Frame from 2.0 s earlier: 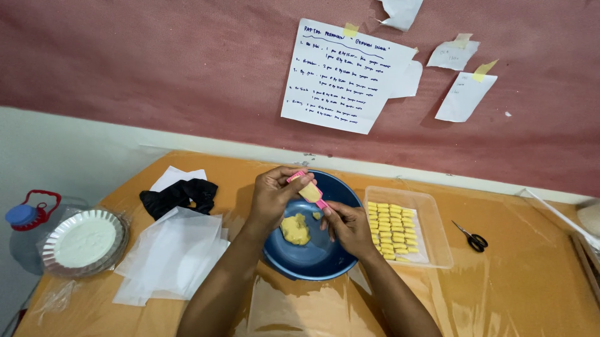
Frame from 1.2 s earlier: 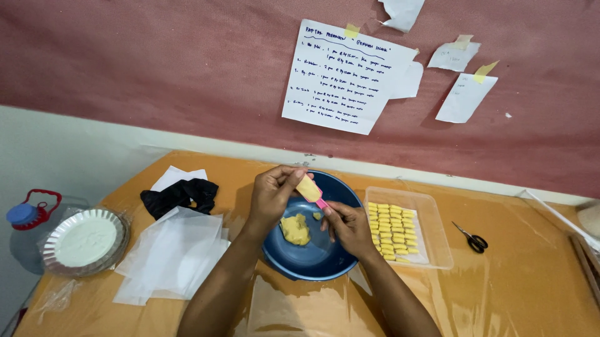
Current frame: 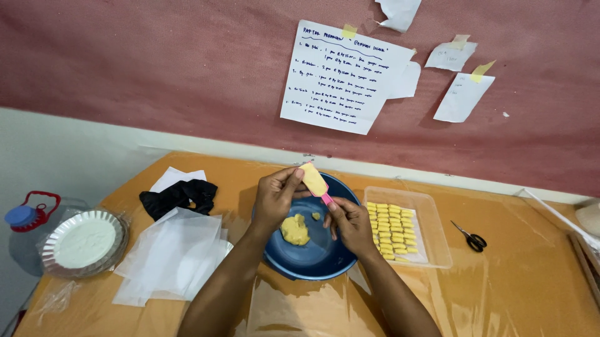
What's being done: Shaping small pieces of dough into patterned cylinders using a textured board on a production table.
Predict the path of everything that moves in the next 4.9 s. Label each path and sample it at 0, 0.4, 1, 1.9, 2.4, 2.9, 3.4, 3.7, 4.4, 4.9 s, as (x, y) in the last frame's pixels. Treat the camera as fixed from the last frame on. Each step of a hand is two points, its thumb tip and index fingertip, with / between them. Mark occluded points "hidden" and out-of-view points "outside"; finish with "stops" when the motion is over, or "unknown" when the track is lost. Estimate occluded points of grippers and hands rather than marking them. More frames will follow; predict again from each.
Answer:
pink ridged dough paddle: (316, 183) (330, 176) (331, 186) (338, 207) (337, 206) (337, 211) (335, 207) (333, 204) stops
small yellow dough piece: (314, 180) (327, 171) (336, 182) (344, 207) (343, 206) (342, 213) (342, 209) (341, 205) stops
left hand: (302, 170)/(309, 166) (333, 196)/(342, 190) (310, 206)/(320, 200) (313, 222)/(323, 210) (310, 218)/(319, 201) (311, 224)/(320, 211) (307, 221)/(316, 201) (304, 218)/(312, 195) (303, 219)/(310, 199) (300, 219)/(309, 199)
right hand: (331, 204)/(322, 199) (343, 199)/(334, 201) (358, 197)/(374, 178) (323, 216)/(354, 173) (325, 217)/(356, 170) (321, 220)/(352, 169) (325, 214)/(357, 168) (329, 211)/(361, 167) (326, 216)/(357, 169) (330, 210)/(364, 166)

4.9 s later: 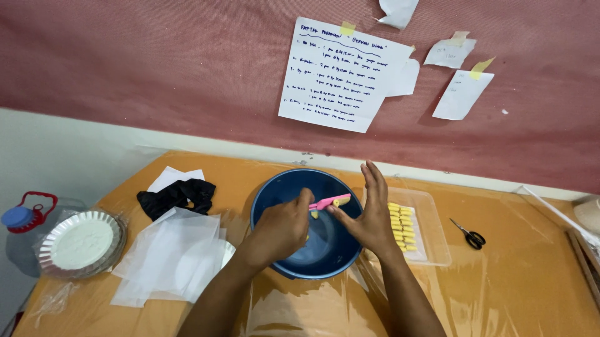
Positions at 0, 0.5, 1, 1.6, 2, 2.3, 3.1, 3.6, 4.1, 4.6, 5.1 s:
pink ridged dough paddle: (329, 201) (325, 197) (322, 195) (322, 197) (324, 200) (318, 193) (320, 196) stops
small yellow dough piece: (338, 202) (339, 196) (338, 194) (342, 194) (350, 193) (422, 164) hidden hidden hidden hidden hidden
left hand: (299, 217)/(307, 197) (294, 214)/(305, 199) (292, 213)/(302, 196) (292, 214)/(303, 197) (290, 217)/(301, 199) (285, 215)/(294, 197) (285, 213)/(297, 199) stops
right hand: (329, 208)/(362, 164) (338, 203)/(367, 163) (343, 197)/(347, 195) (335, 199)/(353, 200) (349, 198)/(351, 190) (426, 169)/(418, 162) (422, 229)/(422, 225) (419, 257)/(419, 252) stops

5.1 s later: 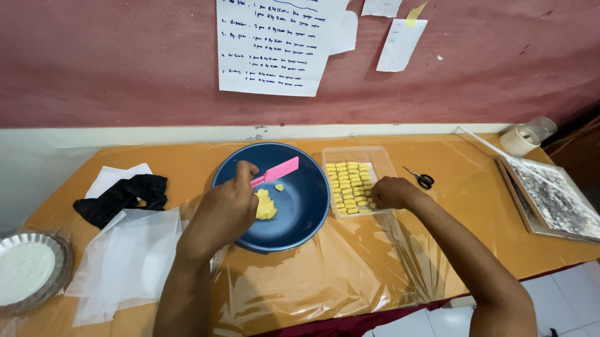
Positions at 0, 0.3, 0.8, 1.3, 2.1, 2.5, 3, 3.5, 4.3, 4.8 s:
pink ridged dough paddle: (278, 170) (277, 171) (276, 170) (276, 171) (278, 173) (279, 173) (278, 174) (278, 166) (262, 144) (265, 140)
left hand: (247, 195)/(254, 174) (246, 196)/(254, 175) (244, 195)/(252, 174) (243, 197)/(252, 174) (246, 200)/(253, 177) (248, 201)/(255, 178) (246, 200)/(254, 178) (250, 183)/(257, 165) (263, 163)/(257, 160) (265, 163)/(260, 158)
right hand: (379, 207)/(379, 204) (380, 207)/(380, 202) (381, 209)/(382, 201) (380, 208)/(380, 200) (381, 212)/(376, 207) (380, 210)/(375, 208) (378, 210)/(374, 209) (386, 173)/(383, 167) (289, 188)/(280, 185) (276, 183)/(271, 181)

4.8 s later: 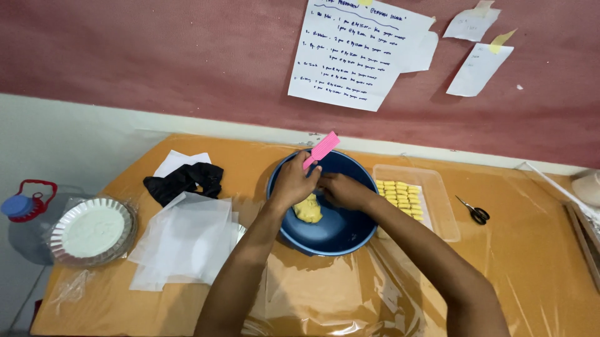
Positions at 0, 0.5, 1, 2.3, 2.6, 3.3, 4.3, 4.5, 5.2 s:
pink ridged dough paddle: (322, 149) (323, 151) (321, 152) (348, 166) (348, 164) (357, 178) stops
small yellow dough piece: hidden hidden hidden (351, 170) (351, 168) (355, 181) (360, 184) (361, 185) (353, 186)
left hand: (319, 171)/(314, 165) (320, 173)/(316, 168) (317, 173)/(312, 168) (333, 178)/(333, 186) (333, 178)/(333, 186) (342, 187)/(340, 195) (345, 189)/(342, 206) (344, 192)/(341, 206) (335, 188)/(332, 204)
right hand: (323, 192)/(318, 189) (315, 199)/(316, 198) (314, 198)/(317, 195) (349, 176)/(352, 174) (347, 177)/(349, 173) (359, 177)/(344, 188) (351, 181)/(347, 197) stops

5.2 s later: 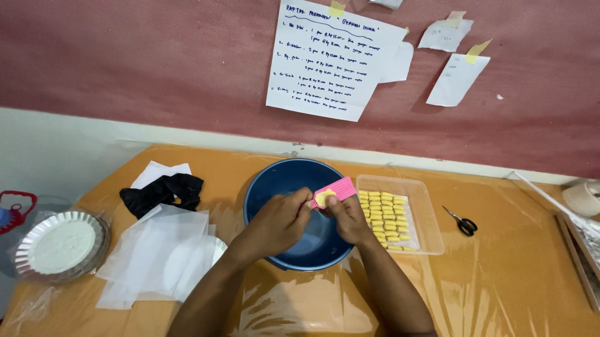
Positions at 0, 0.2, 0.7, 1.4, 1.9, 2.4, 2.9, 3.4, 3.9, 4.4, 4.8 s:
small yellow dough piece: (324, 198) (326, 198) (328, 201) (342, 198) (337, 198) (330, 194) (333, 193) (333, 190) (337, 193) (334, 198) (340, 195)
left hand: (309, 200)/(306, 216) (312, 198)/(308, 215) (316, 204)/(313, 218) (324, 204)/(323, 215) (319, 204)/(319, 218) (314, 201)/(317, 212) (316, 207)/(322, 208) (318, 201)/(323, 201) (332, 202)/(328, 189) (327, 196)/(327, 189) (332, 199)/(337, 189)
right hand: (330, 193)/(323, 211) (331, 192)/(324, 210) (339, 190)/(325, 211) (334, 193)/(328, 207) (327, 195)/(326, 210) (345, 195)/(331, 196) (323, 197)/(321, 212) (337, 201)/(321, 209) (331, 201)/(316, 213) (338, 203)/(319, 212) (340, 202)/(324, 215)

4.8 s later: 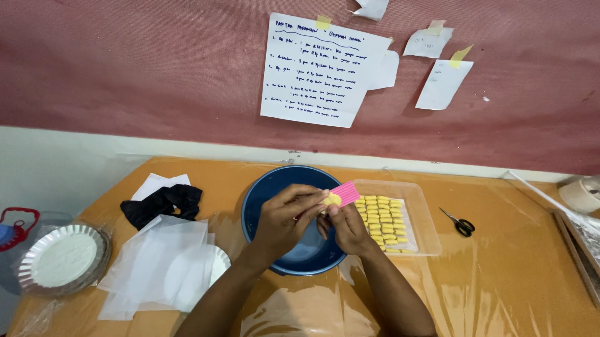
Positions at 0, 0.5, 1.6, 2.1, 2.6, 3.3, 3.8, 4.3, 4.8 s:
pink ridged dough paddle: (336, 198) (329, 202) (313, 190) (304, 193) (306, 189) (304, 190) (296, 181) stops
small yellow dough piece: (332, 199) (326, 205) (313, 194) (304, 196) (308, 193) (306, 194) (298, 184) stops
left hand: (323, 203)/(328, 193) (323, 206)/(323, 190) (317, 202)/(313, 184) (315, 200)/(309, 200) (312, 209)/(307, 189) (310, 207)/(307, 197) (307, 191)/(298, 194) (309, 191)/(301, 176) (307, 193)/(299, 172)
right hand: (333, 206)/(318, 219) (329, 209)/(321, 226) (304, 218)/(305, 226) (306, 221)/(312, 235) (312, 214)/(317, 233) (311, 215)/(314, 232) (303, 203)/(304, 217) (300, 205)/(299, 218) (298, 206)/(299, 220)

